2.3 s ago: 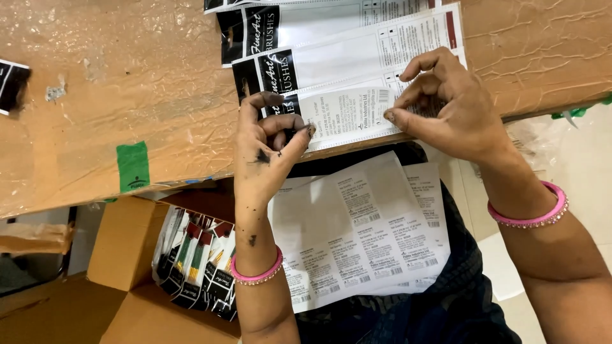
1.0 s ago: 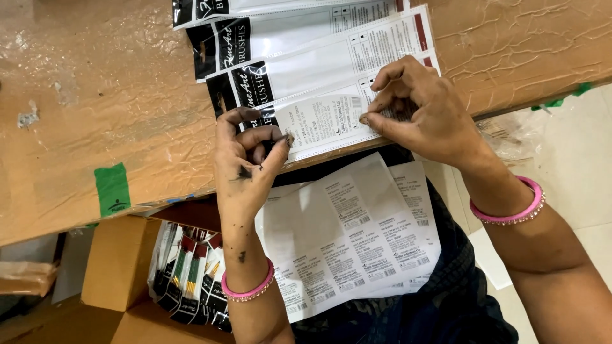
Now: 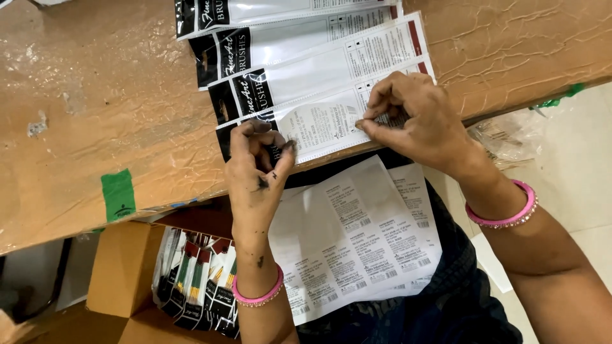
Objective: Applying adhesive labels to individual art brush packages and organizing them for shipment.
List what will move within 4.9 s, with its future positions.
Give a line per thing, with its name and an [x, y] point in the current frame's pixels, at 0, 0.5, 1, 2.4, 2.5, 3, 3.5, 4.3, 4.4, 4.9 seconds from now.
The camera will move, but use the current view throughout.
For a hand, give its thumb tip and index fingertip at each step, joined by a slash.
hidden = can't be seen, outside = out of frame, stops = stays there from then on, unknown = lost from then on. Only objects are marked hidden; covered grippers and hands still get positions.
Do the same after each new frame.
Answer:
Fine Art brush package: [330, 123] [331, 125] [319, 135] [118, 169] stops
Fine Art brush package: [319, 69] [319, 69] [319, 69] [312, 73] [322, 78] [331, 80] stops
printed adhesive label: [321, 125] [318, 129] [307, 141] [113, 169] stops
printed adhesive label: [348, 205] [348, 205] [348, 205] [348, 205] [348, 205] [331, 205] [334, 226] [336, 197] [337, 199] [363, 197]
white label sheet: [339, 241] [339, 241] [339, 241] [339, 241] [339, 241] [346, 235] [339, 252] [327, 262] [327, 262] [329, 270]
left hand: [290, 144]/[264, 128] [287, 120]/[260, 120] [290, 150]/[272, 126] [318, 226]/[277, 209] [319, 226]/[274, 210] [305, 239]/[279, 221] [285, 263]/[258, 235] [319, 263]/[305, 233] [318, 264]/[308, 234] [311, 244]/[308, 223]
right hand: [363, 123]/[375, 106] [344, 109]/[359, 82] [326, 154]/[329, 94] [259, 134]/[250, 70] [314, 117]/[308, 68] [348, 207]/[342, 170] [359, 221]/[350, 190] [338, 239]/[334, 223] [341, 241]/[337, 223] [349, 261]/[350, 260]

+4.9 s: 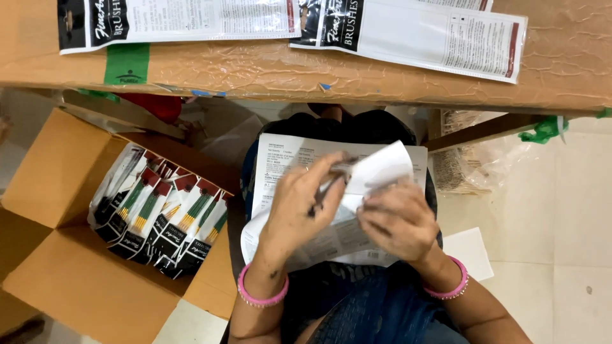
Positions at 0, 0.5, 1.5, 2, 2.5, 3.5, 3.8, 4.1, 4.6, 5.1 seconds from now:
Fine Art brush package: [409, 35] [409, 35] [400, 58] [401, 68] [401, 54] stops
printed adhesive label: [381, 168] [385, 271] [266, 68] [263, 33] [343, 114] [371, 64] [368, 68] [369, 74] stops
white label sheet: [330, 225] [329, 200] [337, 205] stops
left hand: [342, 180]/[347, 157] [348, 143]/[351, 122] [246, 107]/[242, 81] [246, 69]/[236, 45] [306, 117]/[302, 91] [353, 70]/[312, 11] [347, 68]/[302, 13] [349, 70]/[305, 15] [351, 69]/[312, 16] [352, 70]/[314, 20]
right hand: [361, 216]/[365, 214] [407, 276]/[417, 278] [406, 92]/[408, 60] [414, 103]/[427, 53] [452, 155]/[422, 91] [436, 66]/[450, 2] [431, 69]/[446, 10] [430, 72]/[450, 23] [430, 68]/[454, 27] [430, 70]/[453, 34]

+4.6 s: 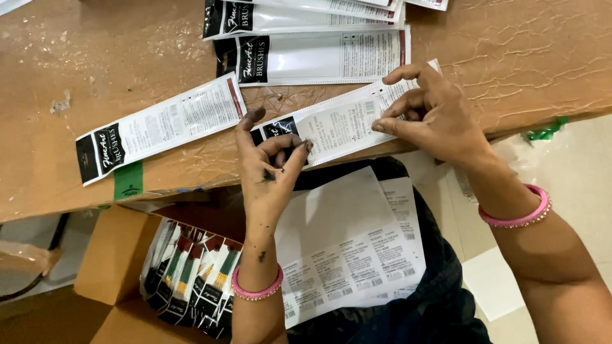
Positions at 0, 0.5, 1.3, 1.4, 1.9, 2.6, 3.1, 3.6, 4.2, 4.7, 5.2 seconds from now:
Fine Art brush package: [347, 120] [347, 120] [347, 120] [347, 120] [347, 120] [349, 132] [351, 136] [347, 138] [165, 145] [161, 164] [161, 164]
Fine Art brush package: [314, 58] [314, 58] [314, 58] [314, 58] [314, 58] [314, 58] [314, 58] [314, 58] [314, 58] [318, 77] [323, 150]
printed adhesive label: [337, 127] [338, 128] [341, 125] [341, 125] [338, 129] [342, 142] [340, 145] [331, 150] [159, 150] [154, 171] [154, 171]
left hand: [305, 146]/[260, 112] [306, 146]/[262, 114] [306, 146]/[268, 115] [307, 146]/[268, 116] [313, 153]/[266, 114] [320, 141]/[277, 111] [299, 147]/[275, 121] [312, 177]/[272, 144] [312, 243]/[282, 220] [308, 237]/[283, 216] [292, 242]/[273, 226]
right hand: [378, 124]/[389, 83] [380, 124]/[391, 89] [378, 124]/[391, 90] [376, 125]/[390, 89] [375, 137]/[381, 90] [354, 130]/[371, 100] [375, 116]/[383, 84] [363, 167]/[366, 102] [277, 142]/[240, 119] [341, 90]/[342, 46] [345, 218]/[333, 213]

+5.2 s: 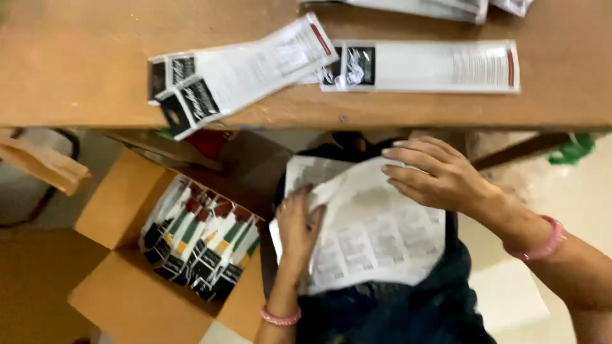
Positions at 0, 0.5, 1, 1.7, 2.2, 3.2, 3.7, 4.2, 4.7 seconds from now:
Fine Art brush package: [419, 67] [419, 67] [419, 67] [419, 67] [419, 67] [411, 77] [386, 78] [382, 92] [415, 95]
printed adhesive label: hidden hidden [299, 233] [326, 237] [328, 275] [331, 212] [357, 191] [351, 171] [364, 143]
white label sheet: [365, 227] [370, 237] [364, 209] [380, 210] [365, 203] [380, 231] stops
left hand: [323, 207]/[308, 188] [330, 219]/[323, 201] [296, 218]/[286, 198] [315, 236]/[316, 225] [281, 203]/[282, 199] [320, 211]/[318, 200] [337, 197]/[328, 175] [333, 189]/[328, 169] [346, 170]/[330, 148]
right hand: [393, 179]/[387, 169] [390, 200]/[389, 158] [398, 176]/[406, 144] [329, 228]/[325, 218] [363, 299]/[361, 295] [405, 129]/[417, 62] [383, 143]/[410, 81] [385, 140]/[385, 83] [412, 158]/[405, 138]

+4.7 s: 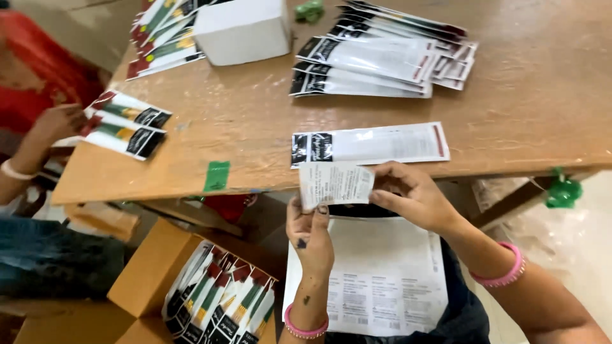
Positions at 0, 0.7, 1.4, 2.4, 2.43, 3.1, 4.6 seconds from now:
printed adhesive label: [336, 184] [371, 141] [368, 145] [366, 147] [366, 147] [368, 147] [373, 150]
left hand: [322, 207]/[310, 190] [336, 150]/[333, 144] [339, 156]/[335, 155] [339, 157]/[336, 155] [339, 157]/[336, 155] [340, 157]/[335, 155] [339, 154]/[328, 141]
right hand: [376, 195]/[370, 179] [396, 147]/[397, 145] [395, 152]/[396, 148] [392, 154]/[395, 151] [393, 153]/[395, 151] [393, 154]/[396, 151] [396, 146]/[407, 135]

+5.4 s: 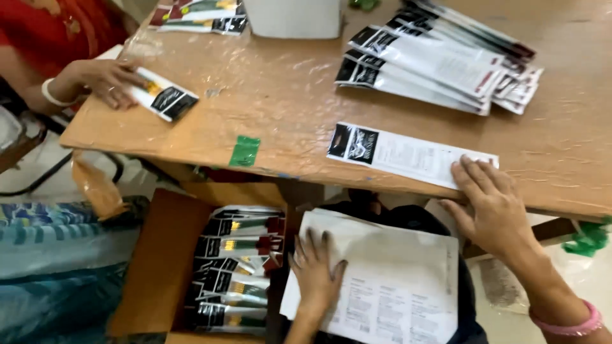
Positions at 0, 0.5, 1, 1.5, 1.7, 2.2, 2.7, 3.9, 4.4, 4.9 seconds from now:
Fine Art brush package: [413, 159] [353, 136] [353, 136] [353, 136] [344, 130] [354, 148] stops
printed adhesive label: [408, 157] [351, 133] [351, 133] [351, 133] [337, 127] [304, 101] stops
white label sheet: [373, 282] [373, 282] [373, 282] [373, 282] [373, 282] [391, 280] [405, 275] [402, 281] [374, 270] [391, 269]
bunch of brush packages: [421, 69] [421, 69] [451, 89] [482, 128] stops
printed adhesive label: hidden hidden hidden hidden hidden hidden [357, 287] [357, 298] [372, 319] [384, 282]
left hand: [344, 262]/[325, 231] [350, 265]/[333, 237] [349, 264]/[333, 237] [356, 266]/[341, 235] [359, 266]/[341, 235] [357, 260]/[340, 235] [362, 271]/[349, 241] [342, 280]/[333, 259] [319, 268]/[308, 250] [379, 309]/[367, 255]
right hand: [445, 202]/[457, 164] [370, 144]/[370, 115] [462, 126]/[457, 109] [439, 205]/[445, 166] [376, 203]/[390, 164] [378, 249]/[370, 232] [398, 273]/[408, 238] [368, 290]/[361, 282] [382, 333]/[386, 327] [404, 296]/[388, 278]

